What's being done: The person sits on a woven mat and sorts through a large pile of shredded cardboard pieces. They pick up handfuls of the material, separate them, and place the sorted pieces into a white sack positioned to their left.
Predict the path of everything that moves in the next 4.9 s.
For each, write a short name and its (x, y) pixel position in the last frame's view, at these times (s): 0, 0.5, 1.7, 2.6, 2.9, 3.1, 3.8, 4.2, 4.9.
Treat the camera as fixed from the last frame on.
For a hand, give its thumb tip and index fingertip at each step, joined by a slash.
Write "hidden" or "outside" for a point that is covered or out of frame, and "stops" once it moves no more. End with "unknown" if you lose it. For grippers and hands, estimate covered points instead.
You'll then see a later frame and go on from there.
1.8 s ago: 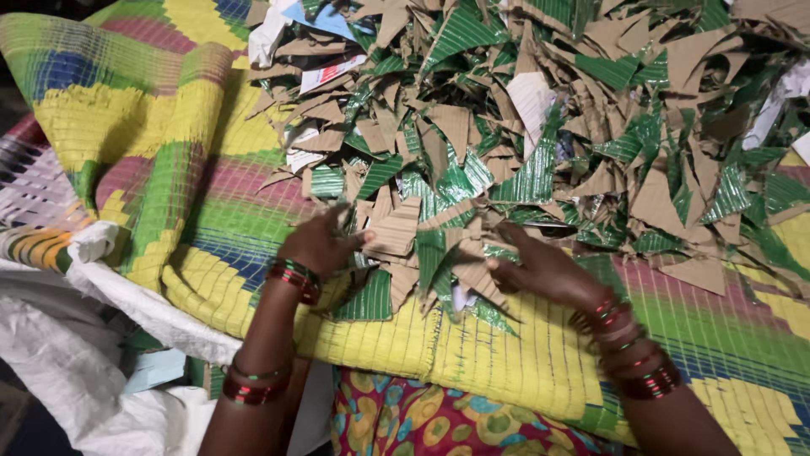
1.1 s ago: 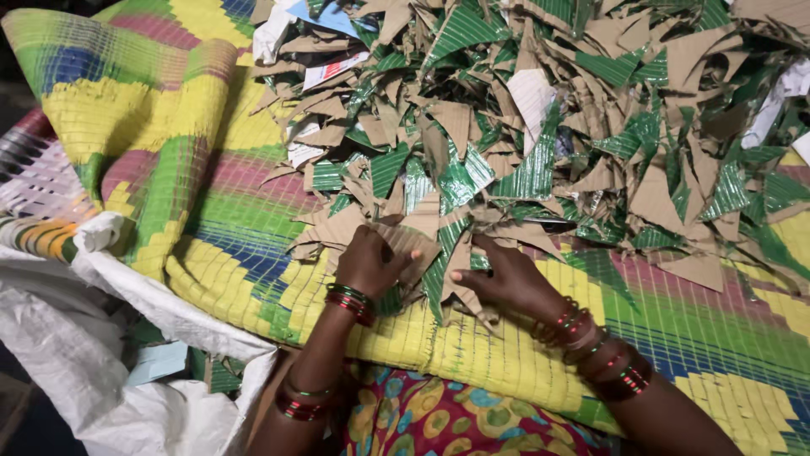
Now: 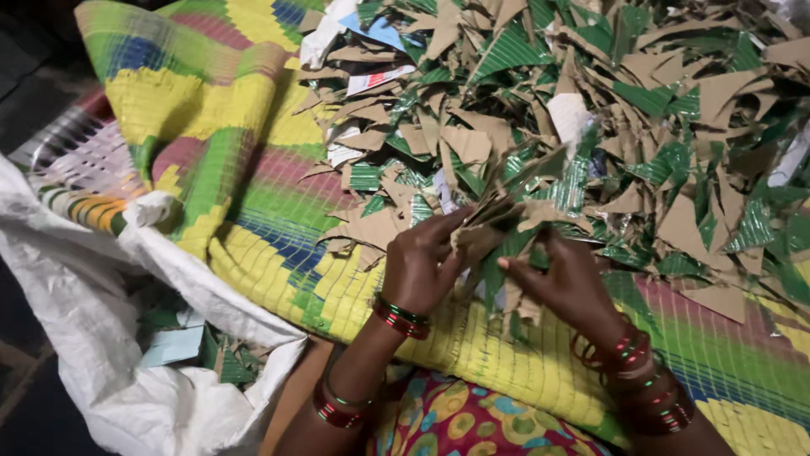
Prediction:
handful of brown and green cardboard scraps: (496, 228) (436, 171) (148, 298) hidden hidden hidden hidden hidden hidden
handful of brown and green cardboard scraps: hidden hidden hidden (485, 215) (477, 218) (472, 217) (470, 247) (479, 239) (479, 235)
left hand: (462, 248)/(468, 208) (374, 212)/(366, 161) (125, 319)/(91, 304) (430, 244)/(401, 185) (464, 252)/(431, 183) (476, 248)/(445, 186) (417, 268)/(408, 219) (466, 272)/(433, 206) (469, 252)/(428, 201)
right hand: (498, 264)/(520, 256) (439, 216)/(489, 211) (144, 284)/(130, 271) (533, 203)/(548, 165) (488, 220)/(506, 170) (478, 246)/(485, 198) (551, 229)/(560, 197) (512, 229)/(522, 190) (522, 228)/(530, 199)

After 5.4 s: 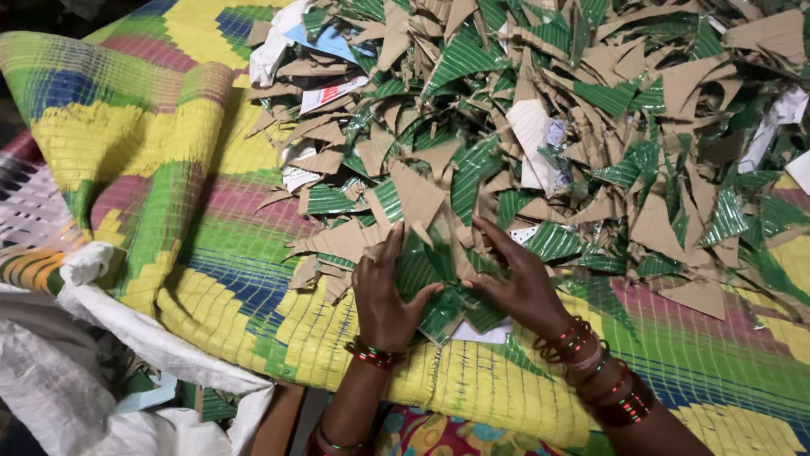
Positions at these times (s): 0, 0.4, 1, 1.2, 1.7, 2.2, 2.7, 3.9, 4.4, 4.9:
handful of brown and green cardboard scraps: (440, 253) (437, 251) (434, 229) (417, 188) (176, 187) outside (68, 348) hidden hidden hidden
handful of brown and green cardboard scraps: hidden hidden hidden hidden hidden hidden hidden (425, 273) (444, 284) (436, 284)
left hand: (440, 289)/(398, 226) (440, 290)/(400, 225) (428, 263)/(404, 208) (400, 228)/(368, 166) (218, 253)/(95, 202) outside (115, 351)/(61, 349) (391, 289)/(353, 214) (438, 312)/(406, 228) (418, 298)/(379, 232)
right hand: (463, 286)/(474, 215) (450, 296)/(476, 223) (441, 266)/(465, 206) (424, 224)/(443, 158) (256, 230)/(239, 148) outside (80, 347)/(42, 322) (492, 286)/(495, 218) (467, 295)/(456, 245) (519, 284)/(531, 255)

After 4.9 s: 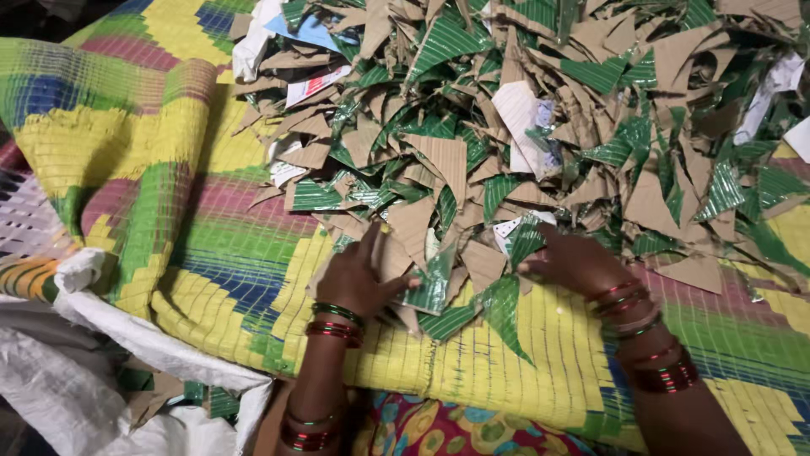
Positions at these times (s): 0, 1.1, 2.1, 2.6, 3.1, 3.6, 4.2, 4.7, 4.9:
handful of brown and green cardboard scraps: (437, 272) (427, 270) (433, 279) (408, 281) (423, 299) (425, 304) stops
folded white printed paper slip: (509, 234) (473, 232) (457, 232) (448, 231) (415, 261) stops
left hand: (419, 286)/(376, 222) (401, 272)/(345, 214) (428, 301)/(395, 230) (392, 285)/(360, 227) (410, 275)/(382, 242) (416, 287)/(392, 250) (420, 287)/(388, 250) stops
right hand: (521, 268)/(531, 239) (476, 286)/(487, 220) (450, 301)/(462, 246) (490, 256)/(492, 234) (447, 323)/(438, 281) (435, 306)/(435, 257) (430, 299)/(430, 260) stops

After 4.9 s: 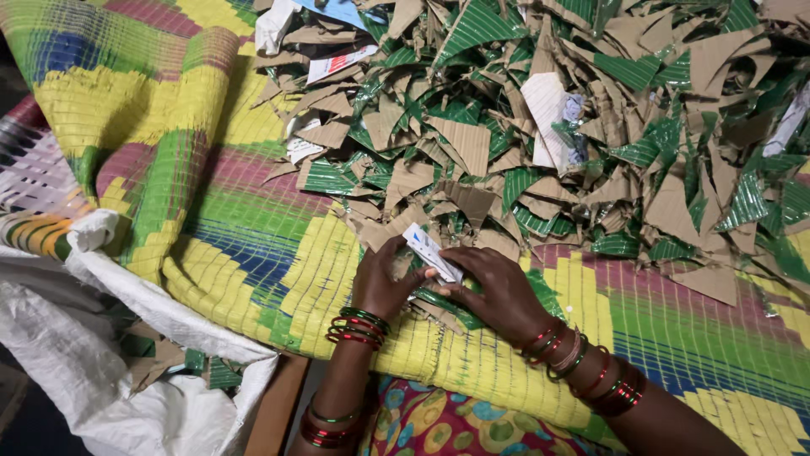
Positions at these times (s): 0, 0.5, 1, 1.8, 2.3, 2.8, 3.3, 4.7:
right hand: (444, 291)/(444, 253) (447, 276)/(445, 246) (458, 271)/(452, 242) (462, 264)/(459, 242) (442, 294)/(444, 246) (450, 285)/(444, 253) (463, 261)/(459, 265) (486, 251)/(471, 250)

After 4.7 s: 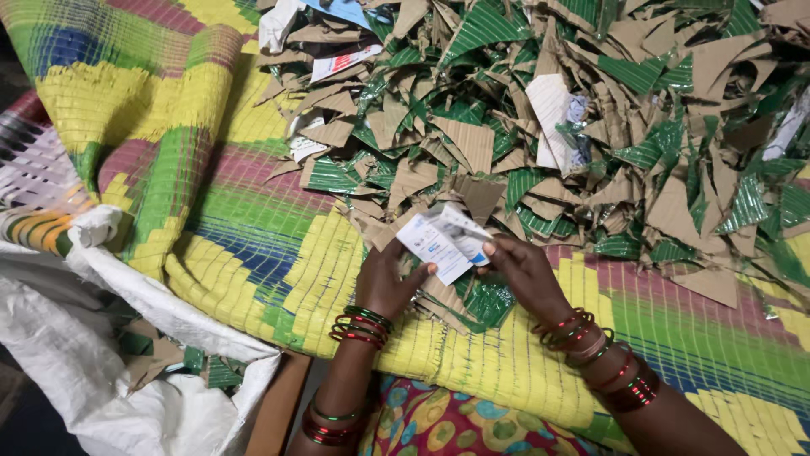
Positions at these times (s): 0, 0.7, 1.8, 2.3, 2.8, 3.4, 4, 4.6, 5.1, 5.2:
handful of brown and green cardboard scraps: (456, 294) hidden (453, 298) (453, 298) (453, 298) (453, 298) (453, 298) (495, 266) stops
folded white printed paper slip: (444, 243) (421, 293) (429, 263) (446, 244) (444, 237) (434, 220) (562, 217) hidden hidden hidden
left hand: (434, 268)/(414, 242) (411, 262)/(404, 232) (383, 230)/(402, 233) (453, 303)/(438, 237) (434, 268)/(425, 262) (403, 251)/(395, 252) (417, 255)/(403, 238) (421, 258)/(408, 238) (423, 258)/(399, 218) (424, 257)/(398, 219)
right hand: (488, 250)/(474, 249) (465, 300)/(451, 287) (474, 278)/(469, 266) (458, 284)/(466, 279) (454, 289)/(451, 271) (480, 254)/(490, 253) (627, 217)/(611, 214) (800, 230)/(797, 222) (675, 220)/(669, 205) (603, 212)/(597, 192)

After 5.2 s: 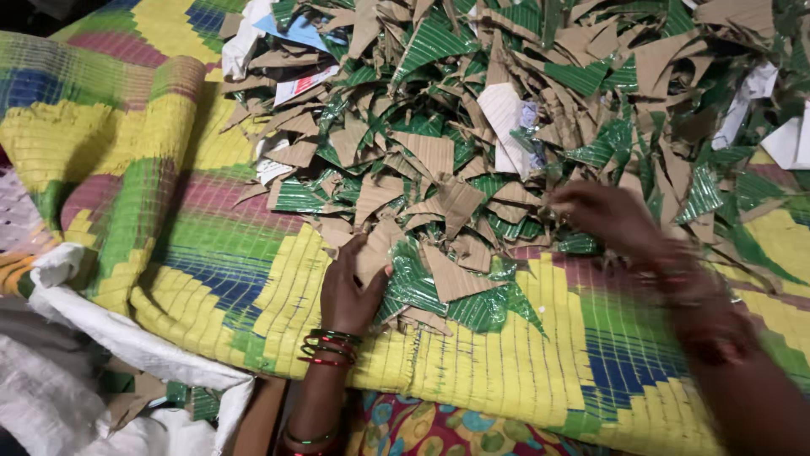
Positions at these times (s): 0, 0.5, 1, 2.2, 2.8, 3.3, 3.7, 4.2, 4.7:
handful of brown and green cardboard scraps: (425, 276) (404, 280) (400, 280) (424, 280) (404, 277) (385, 277) (356, 287) (268, 300) hidden
left hand: (390, 271)/(363, 236) (420, 308)/(376, 232) (418, 300)/(373, 230) (418, 289)/(360, 229) (413, 300)/(370, 230) (411, 301)/(391, 241) (412, 297)/(391, 241) (378, 282)/(356, 236) (213, 294)/(148, 258)
right hand: (556, 214)/(552, 196) (395, 220)/(392, 179) (463, 272)/(452, 247) (489, 337)/(485, 263) (453, 325)/(455, 254) (448, 335)/(440, 241) (434, 337)/(414, 275) (419, 304)/(407, 264) (246, 293)/(210, 264)

